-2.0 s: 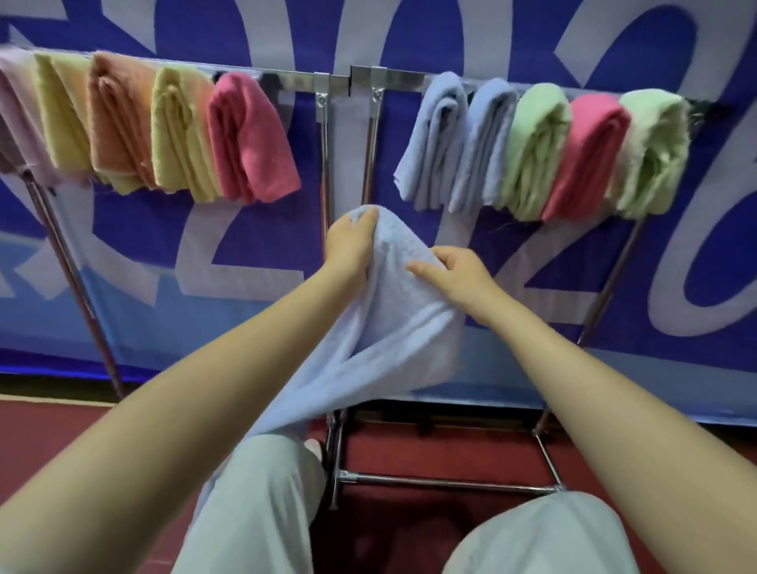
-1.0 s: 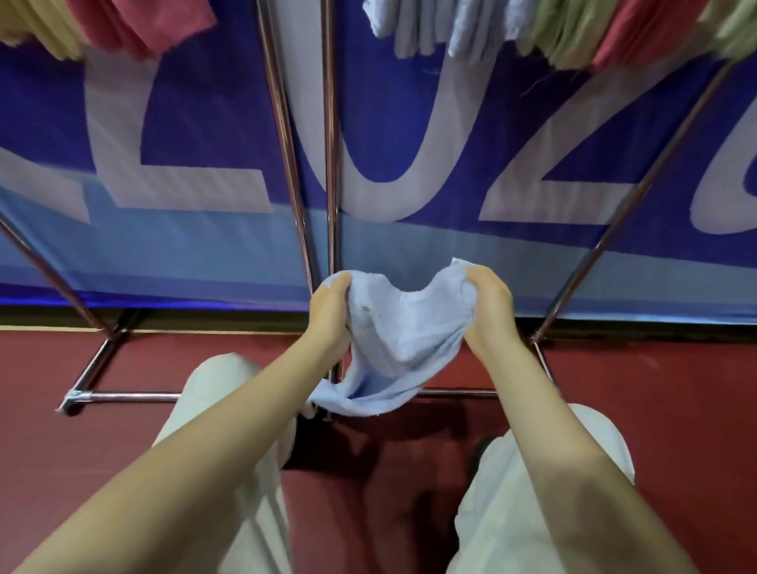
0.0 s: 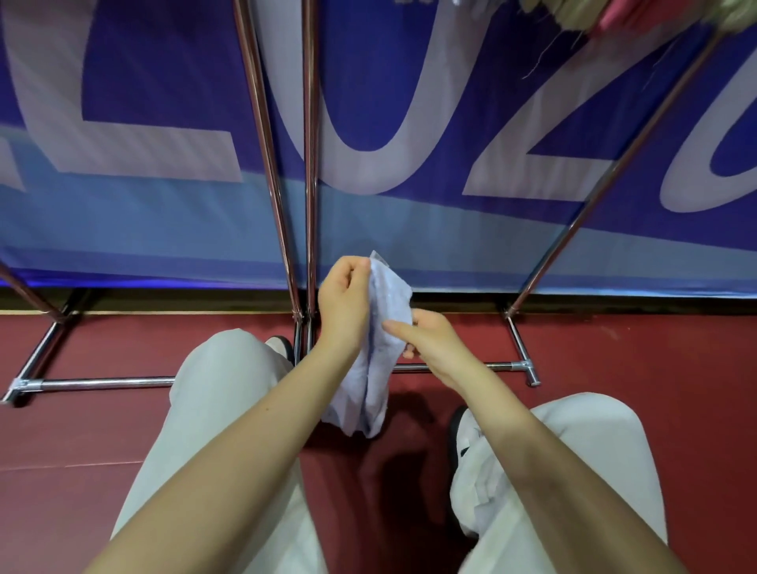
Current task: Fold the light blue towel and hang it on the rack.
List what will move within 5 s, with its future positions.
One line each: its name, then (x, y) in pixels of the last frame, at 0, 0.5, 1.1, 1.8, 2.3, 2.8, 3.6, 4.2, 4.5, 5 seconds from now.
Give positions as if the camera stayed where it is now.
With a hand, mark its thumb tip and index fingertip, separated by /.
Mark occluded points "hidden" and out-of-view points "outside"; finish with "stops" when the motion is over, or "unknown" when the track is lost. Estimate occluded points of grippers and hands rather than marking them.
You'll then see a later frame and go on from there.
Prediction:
light blue towel: (376, 349) (397, 374) (389, 411) (384, 413) (355, 383) (355, 385) (401, 407) (360, 402) (338, 412) (337, 378)
left hand: (362, 264)/(376, 275) (370, 311)/(391, 325) (376, 323)/(392, 335) (377, 340)/(376, 348) (302, 287)/(311, 292) (241, 295)/(251, 295) (399, 348)/(410, 360) (329, 296)/(345, 303) (257, 274)/(272, 279) (229, 300)/(235, 306)
right hand: (385, 323)/(391, 332) (420, 296)/(412, 301) (406, 336)/(404, 341) (398, 346)/(393, 347) (385, 381)/(401, 397) (405, 351)/(412, 360) (428, 324)/(417, 330) (371, 362)/(387, 386) (375, 390)/(405, 407) (401, 354)/(396, 361)

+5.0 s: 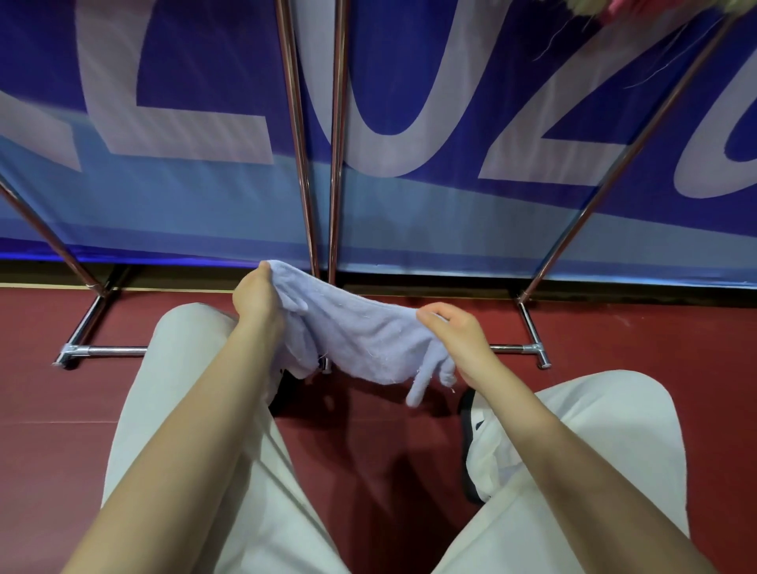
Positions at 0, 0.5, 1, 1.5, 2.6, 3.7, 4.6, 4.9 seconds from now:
light blue towel: (361, 334) (408, 365) (419, 352) (372, 332) (396, 393) (381, 368) (404, 352) (397, 363)
left hand: (267, 262)/(270, 270) (378, 291)/(398, 294) (405, 279)/(409, 294) (332, 260)/(339, 270) (367, 297)/(377, 290) (370, 285)/(380, 287) (397, 285)/(407, 296) (406, 283)/(412, 294)
right hand: (419, 312)/(415, 317) (415, 287)/(406, 294) (435, 281)/(432, 285) (425, 332)/(441, 346) (470, 298)/(459, 289) (409, 296)/(415, 322) (399, 285)/(392, 300) (410, 283)/(409, 295)

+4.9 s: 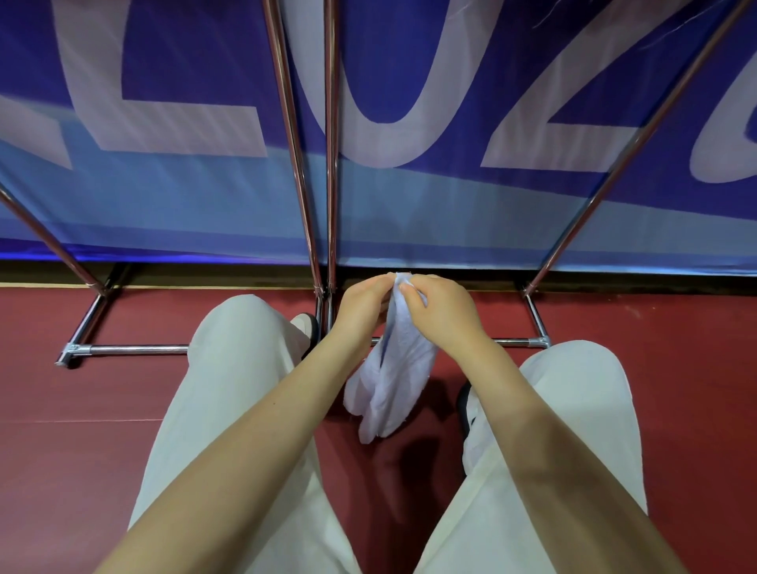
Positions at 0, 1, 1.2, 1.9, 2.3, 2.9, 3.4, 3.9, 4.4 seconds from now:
light blue towel: (394, 365) (355, 348) (341, 344) (310, 347) (307, 336) (346, 322) (381, 328) (389, 320) (384, 321)
left hand: (402, 280)/(409, 291) (327, 259)/(343, 263) (284, 254)/(297, 250) (220, 251)/(229, 241) (238, 241)/(252, 239) (235, 268)/(240, 257) (285, 251)/(293, 246) (267, 249)/(273, 251) (260, 246)/(271, 246)
right hand: (407, 281)/(406, 293) (379, 326)/(399, 338) (382, 329)/(385, 338) (387, 350)/(386, 344) (409, 348)/(410, 352) (445, 277)/(445, 283) (479, 257)/(477, 261) (502, 253)/(503, 256) (495, 258)/(494, 262)

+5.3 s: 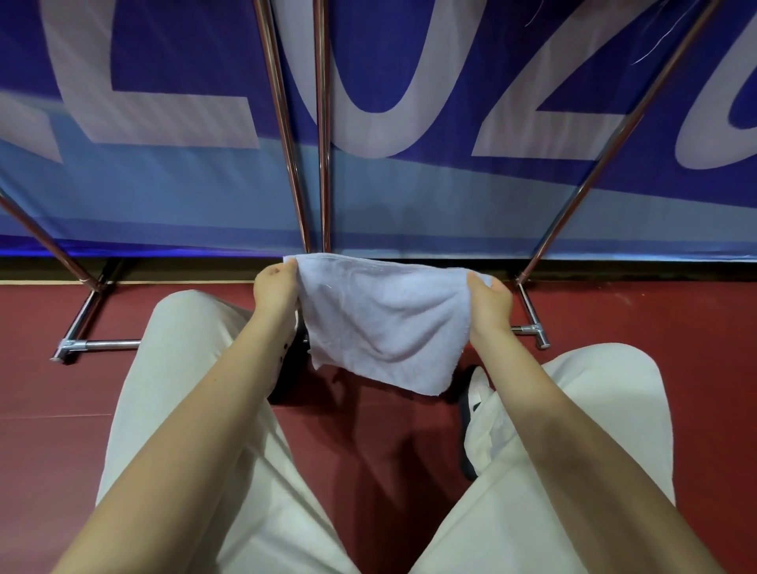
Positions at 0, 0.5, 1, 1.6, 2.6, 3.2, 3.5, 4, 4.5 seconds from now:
light blue towel: (384, 320) (368, 341) (384, 327) (390, 332) (366, 322) (378, 322) (364, 309) (381, 294) (393, 329)
left hand: (292, 257)/(299, 272) (340, 259)/(351, 269) (371, 265)/(383, 278) (384, 265)/(398, 264) (345, 255)/(354, 258) (371, 258)/(383, 257) (347, 243)/(357, 241) (335, 240)/(347, 236) (354, 262)/(367, 266)
right hand: (468, 277)/(463, 279) (403, 273)/(393, 265) (399, 270)/(391, 268) (399, 268)/(399, 270) (401, 299)/(404, 298) (408, 300)/(404, 300) (405, 287)/(410, 289) (432, 263)/(433, 264) (434, 279)/(437, 282)

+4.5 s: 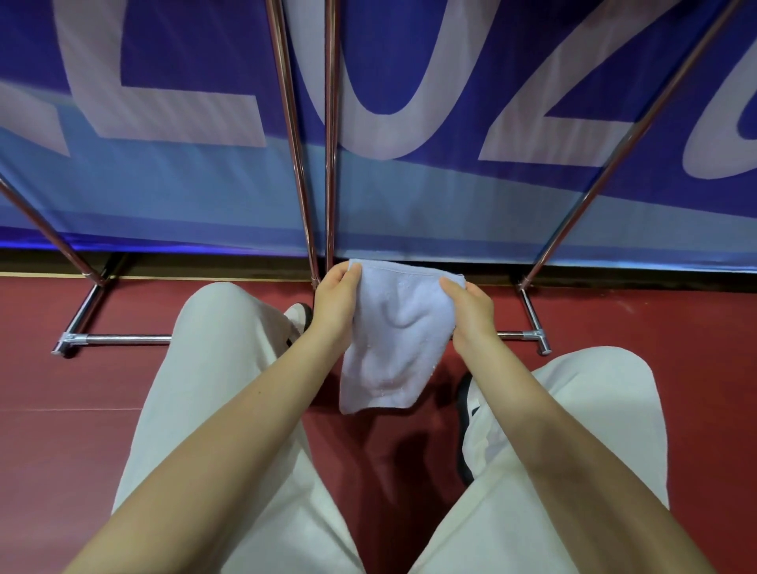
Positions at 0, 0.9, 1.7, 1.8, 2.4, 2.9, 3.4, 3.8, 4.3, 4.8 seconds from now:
light blue towel: (396, 331) (398, 329) (411, 340) (413, 343) (361, 289) (324, 289) (356, 291) (529, 145) outside outside
left hand: (359, 264)/(372, 268) (393, 261)/(405, 262) (396, 261)/(416, 274) (410, 270)/(419, 274) (341, 262)/(353, 258) (285, 226)/(295, 214) (276, 228)/(288, 220) (409, 94)/(410, 85) (719, 7)/(753, 2) outside
right hand: (439, 283)/(442, 286) (407, 266)/(398, 275) (419, 265)/(415, 277) (424, 264)/(416, 275) (359, 315)/(361, 297) (348, 301)/(345, 304) (388, 281)/(400, 303) (568, 116)/(554, 140) outside outside

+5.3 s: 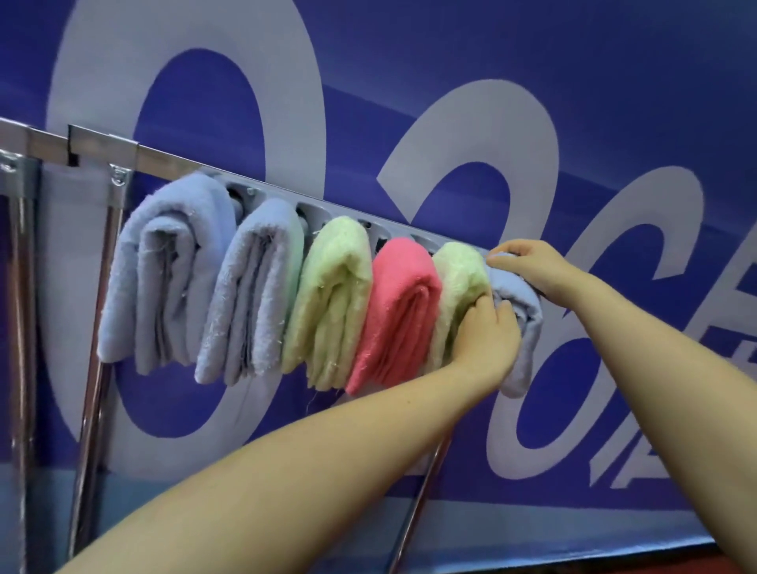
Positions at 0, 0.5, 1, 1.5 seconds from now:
left hand: (498, 299)/(495, 305) (490, 317)/(496, 313) (493, 305)/(497, 316) (486, 306)/(482, 298)
right hand: (488, 259)/(483, 262) (498, 263)/(507, 270) (543, 301)/(528, 313) (511, 266)/(509, 270)

